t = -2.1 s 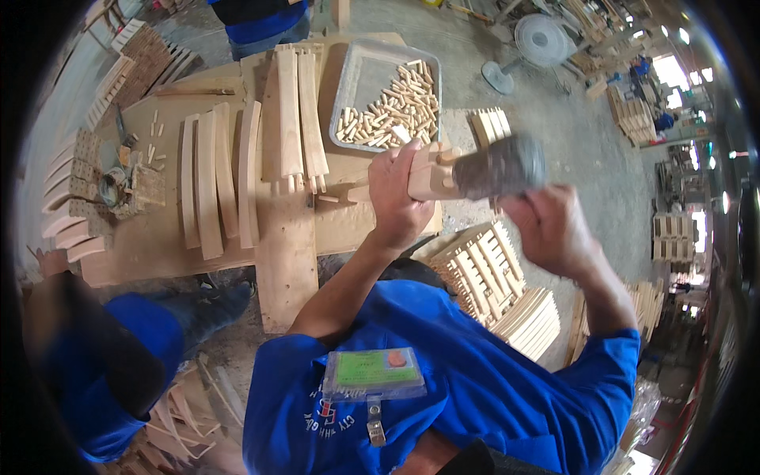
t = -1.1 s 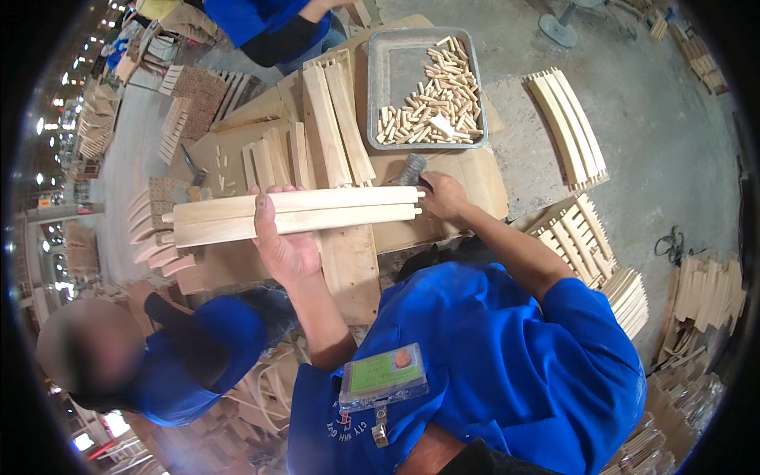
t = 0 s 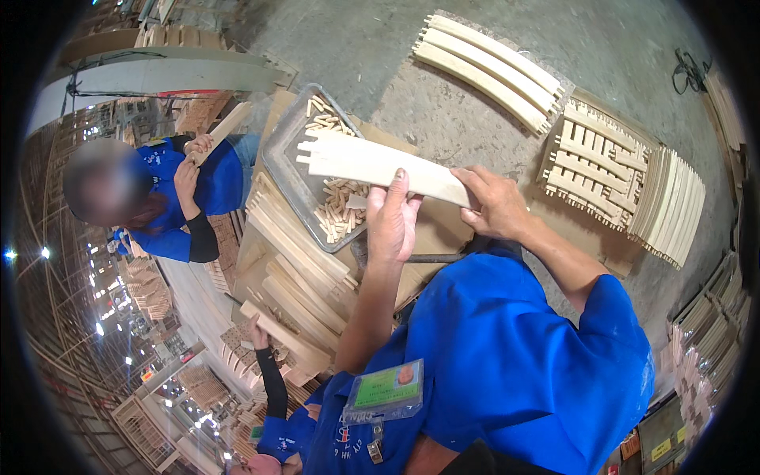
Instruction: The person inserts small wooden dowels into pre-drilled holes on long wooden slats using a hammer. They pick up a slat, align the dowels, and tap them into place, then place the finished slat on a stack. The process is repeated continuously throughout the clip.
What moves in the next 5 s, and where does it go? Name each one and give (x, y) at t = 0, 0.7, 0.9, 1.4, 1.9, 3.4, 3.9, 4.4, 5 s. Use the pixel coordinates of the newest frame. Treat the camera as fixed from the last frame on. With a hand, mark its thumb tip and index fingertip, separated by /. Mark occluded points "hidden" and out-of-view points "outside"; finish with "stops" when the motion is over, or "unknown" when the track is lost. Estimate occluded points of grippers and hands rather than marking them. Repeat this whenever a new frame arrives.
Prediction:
pair of curved doweled slats: (389, 169) (403, 157) (386, 148) (397, 183) (396, 200) (396, 187) (388, 153) (469, 98) (464, 97)
left hand: (397, 173)/(399, 160) (407, 170)/(415, 157) (351, 172)/(374, 168) (359, 186)/(386, 174) (358, 192)/(391, 176) (326, 164)/(339, 138) (372, 147)/(363, 137) (386, 214)/(385, 203) (389, 237)/(390, 229)
right hand: (467, 210)/(457, 171) (449, 205)/(436, 176) (461, 181)/(452, 144) (422, 137)/(404, 131) (400, 164)/(380, 155) (449, 227)/(421, 205) (439, 190)/(445, 167) (480, 120)/(486, 106) (511, 146)/(518, 128)

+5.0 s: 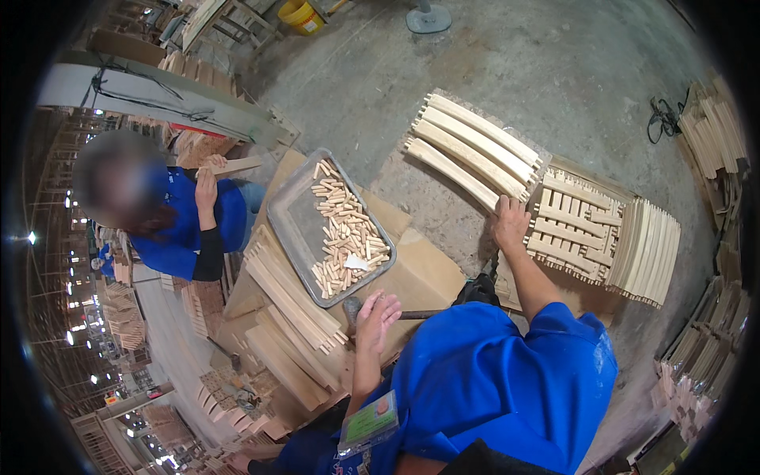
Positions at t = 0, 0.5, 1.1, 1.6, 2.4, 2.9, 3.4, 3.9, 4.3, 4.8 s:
black rubber mallet: (404, 315) (404, 315) (404, 315) (404, 315) (380, 299) (419, 277) (426, 280) (291, 401) (309, 392) (231, 443)
pair of curved doweled slats: (289, 299) (289, 299) (289, 299) (289, 299) (263, 336) (277, 365) (303, 348) (319, 356) (335, 352) (325, 354)
left hand: (381, 296)/(382, 289) (388, 296)/(386, 288) (377, 300)/(372, 293) (307, 310)/(292, 313) (300, 341)/(289, 334) (298, 356)/(275, 351) (329, 351)/(306, 345) (334, 357)/(301, 352) (342, 352)/(310, 348) (340, 358)/(307, 349)
right hand: (494, 215)/(500, 199) (494, 204)/(500, 192) (489, 214)/(498, 201) (418, 294)/(412, 283) (401, 316)/(391, 301) (433, 295)/(430, 282) (414, 291)/(422, 301) (303, 433)/(300, 409) (316, 426)/(309, 411) (259, 461)/(258, 434)

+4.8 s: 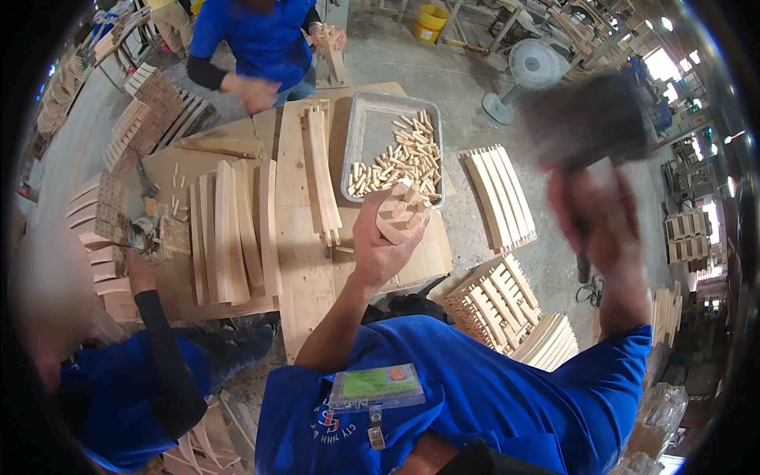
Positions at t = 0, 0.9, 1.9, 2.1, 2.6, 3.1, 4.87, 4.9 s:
black rubber mallet: (584, 140) (631, 160) (595, 124) (473, 164) (470, 139) (533, 118) (423, 194) (424, 193)
pair of curved doweled slats: (401, 214) (414, 210) (419, 209) (420, 210) (407, 207) (408, 210) (395, 229) (396, 226)
left hand: (424, 224)/(403, 192) (429, 224)/(409, 190) (428, 223)/(409, 191) (428, 222)/(410, 192) (422, 221)/(400, 190) (424, 225)/(400, 192) (356, 228)/(395, 245) (359, 235)/(387, 248)
right hand: (571, 180)/(539, 167) (608, 203)/(560, 203) (509, 188)/(500, 184) (486, 191)/(489, 198) (477, 167)/(478, 173) (500, 166)/(493, 176) (394, 251)/(402, 199) (395, 251)/(403, 200)

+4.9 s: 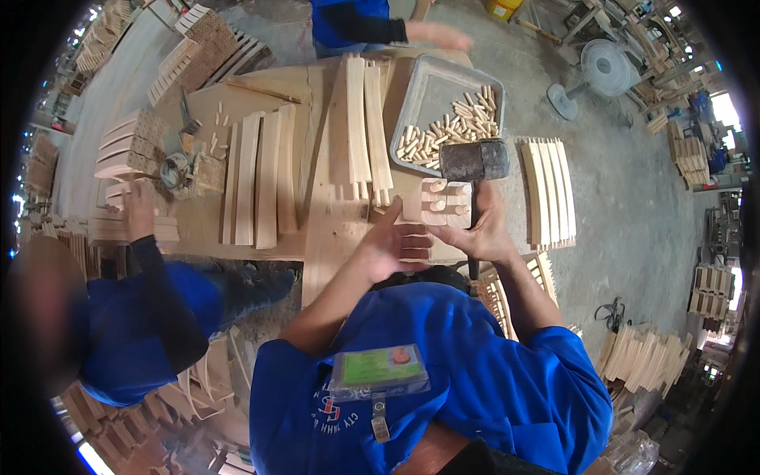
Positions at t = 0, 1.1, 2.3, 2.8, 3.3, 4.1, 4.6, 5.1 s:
black rubber mallet: (475, 173) (587, 165) (529, 189) (440, 209) (435, 223) stops
pair of curved doweled slats: (439, 203) (458, 197) (431, 185) (374, 170) (400, 220) (530, 187) (517, 183) (526, 193)
left hand: (398, 201)/(425, 220) (458, 210)/(443, 170) (443, 204)/(426, 174) (400, 201)/(386, 178) (416, 228)/(404, 205) (494, 231)/(499, 212) (454, 245)/(451, 226) (455, 237)/(447, 221)
right hand: (433, 227)/(451, 175) (572, 193)/(559, 192) (519, 222)/(516, 210) (437, 225)/(444, 218) (454, 237)/(454, 221) (522, 228)/(532, 228) (514, 212)/(524, 211) (513, 206)/(514, 198)

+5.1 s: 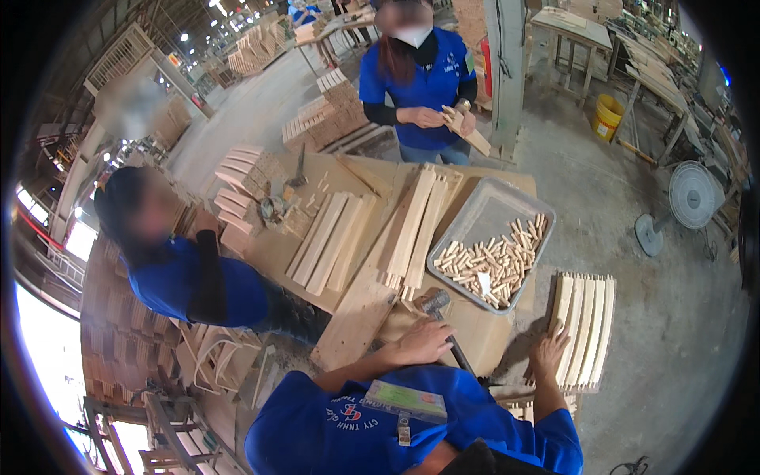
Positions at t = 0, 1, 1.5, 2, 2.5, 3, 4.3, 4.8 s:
single curved wooden slat: (351, 242) (344, 245) (355, 281) (388, 298) (411, 310) (409, 318) (405, 324) (403, 308)
small wooden dowel: hidden hidden hidden hidden (447, 285) (459, 294) (458, 310) (444, 279)
left hand: (450, 344)/(452, 328) (342, 253)/(333, 248) (357, 294)/(357, 279) (401, 310)/(400, 294) (415, 330)/(412, 305) (415, 334)/(416, 308) (406, 335)/(398, 318) (405, 322)/(401, 306)
right hand: (539, 336)/(545, 328) (498, 318)/(504, 311) (499, 271)/(502, 263) (501, 272)/(504, 268) (462, 290)/(459, 283) (477, 299)/(473, 291) (468, 294)/(467, 299) (480, 263)/(482, 258)

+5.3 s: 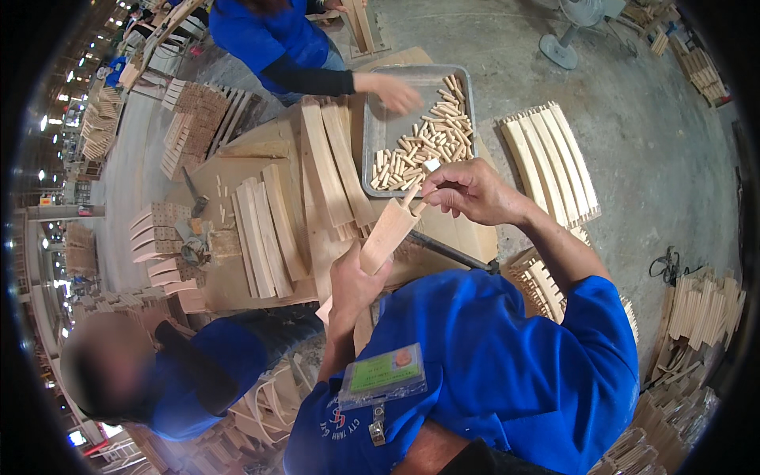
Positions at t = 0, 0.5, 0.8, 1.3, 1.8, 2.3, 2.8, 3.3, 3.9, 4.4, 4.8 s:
single curved wooden slat: (378, 249) (377, 255) (377, 259) (303, 243) (409, 229) (386, 250) (392, 255) (393, 258) (406, 281) (409, 260) (394, 248)
small wooden dowel: (411, 195) (421, 200) (422, 208) (421, 213) hidden hidden hidden hidden hidden hidden hidden
small wooden dowel: hidden hidden hidden hidden hidden hidden hidden (418, 212) (437, 236) (434, 210) (407, 195)
left hand: (389, 259)/(372, 248) (384, 262)/(364, 248) (385, 267)/(364, 249) (279, 237)/(290, 232) (397, 273)/(398, 273) (397, 264)/(379, 245) (407, 269)/(391, 253) (403, 271)/(388, 253) (410, 292)/(397, 274) (414, 277)/(398, 261) (402, 265)/(386, 250)
right hand: (430, 200)/(426, 198) (438, 207)/(436, 204) (432, 213)/(436, 210) (424, 229)/(420, 206) (421, 223)/(417, 225) (444, 174)/(442, 158) (460, 158)/(460, 150) (434, 213)/(425, 204) (446, 235)/(446, 227) (451, 158)/(451, 161) (440, 154)/(446, 149)

